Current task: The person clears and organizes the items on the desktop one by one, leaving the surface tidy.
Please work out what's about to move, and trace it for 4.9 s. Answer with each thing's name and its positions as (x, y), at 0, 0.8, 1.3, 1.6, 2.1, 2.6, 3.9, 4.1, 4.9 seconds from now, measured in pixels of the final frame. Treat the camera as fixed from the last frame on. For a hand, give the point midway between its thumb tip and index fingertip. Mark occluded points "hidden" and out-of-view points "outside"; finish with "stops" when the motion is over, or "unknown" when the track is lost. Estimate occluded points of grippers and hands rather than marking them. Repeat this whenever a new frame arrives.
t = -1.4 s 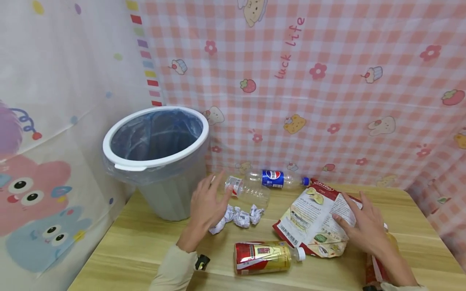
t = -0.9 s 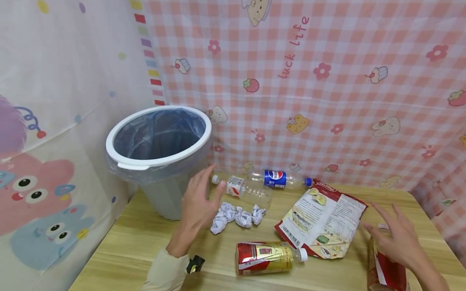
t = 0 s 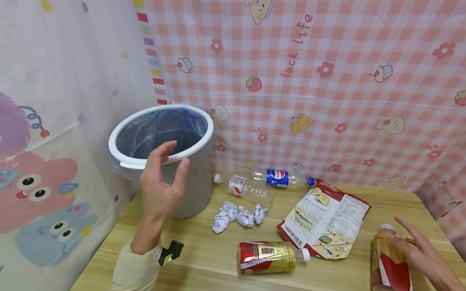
red and gold drink bottle: (390, 263) (390, 263) (390, 261) (391, 263) (390, 262) (390, 262) (376, 241) (372, 235) (357, 214)
left hand: (183, 151) (132, 141) (124, 136) (126, 137) (130, 139) stops
right hand: (384, 218) (377, 223) (375, 224) (376, 226) (375, 226) (375, 227) (367, 209) (364, 202) (353, 184)

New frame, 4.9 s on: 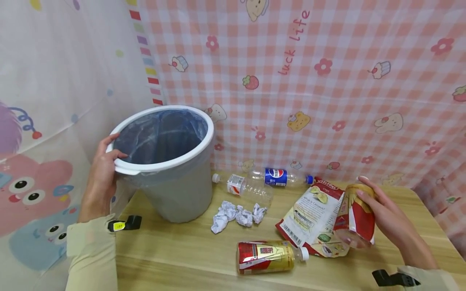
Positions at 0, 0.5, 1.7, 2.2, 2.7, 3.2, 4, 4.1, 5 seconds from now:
red and gold drink bottle: (356, 214) (338, 190) (297, 151) (284, 142) (265, 141) (250, 133) (221, 124) (217, 124) (189, 125)
right hand: (352, 182) (337, 159) (308, 121) (296, 113) (277, 111) (265, 104) (240, 96) (235, 96) (206, 99)

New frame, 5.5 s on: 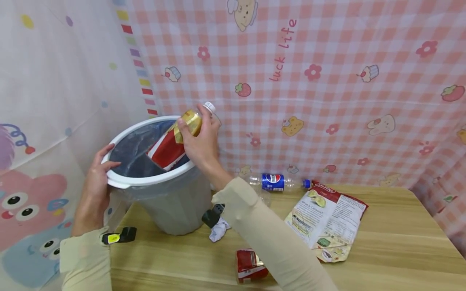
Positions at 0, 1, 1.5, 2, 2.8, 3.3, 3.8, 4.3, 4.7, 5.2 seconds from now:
right hand: (189, 113) (185, 116) (181, 118) (181, 121) (210, 128) (236, 141) (252, 162) (259, 193) (263, 207) (267, 220)

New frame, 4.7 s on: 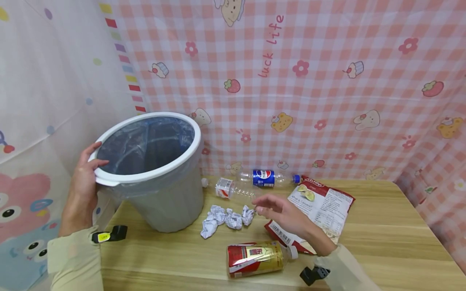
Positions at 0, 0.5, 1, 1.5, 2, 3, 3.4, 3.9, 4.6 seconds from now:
red and gold drink bottle: (259, 259) (259, 259) (259, 259) (259, 259) (258, 256) (258, 253) (258, 252) (259, 250) (258, 233)
right hand: (253, 203) (257, 215) (262, 227) (262, 238) (260, 242) (261, 242) (260, 242) (261, 237) (263, 223)

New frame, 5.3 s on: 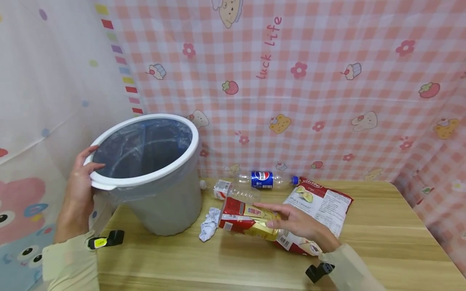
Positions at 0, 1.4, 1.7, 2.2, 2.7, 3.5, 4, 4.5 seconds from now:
red and gold drink bottle: (254, 221) (238, 178) (229, 170) (209, 156) (194, 151) (169, 143) (159, 136) (153, 131)
right hand: (258, 210) (246, 170) (239, 164) (220, 149) (205, 145) (183, 138) (170, 130) (161, 124)

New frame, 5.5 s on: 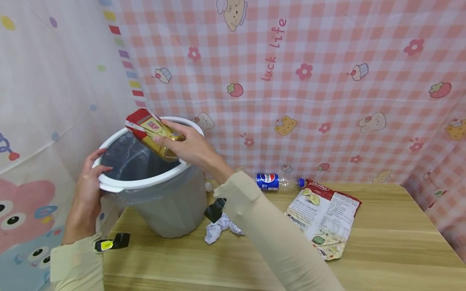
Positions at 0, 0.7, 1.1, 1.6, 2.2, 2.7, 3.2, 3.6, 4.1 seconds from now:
right hand: (161, 129) (163, 131) (163, 134) (181, 129) (214, 139) (234, 161) (248, 182) (254, 196) (251, 210)

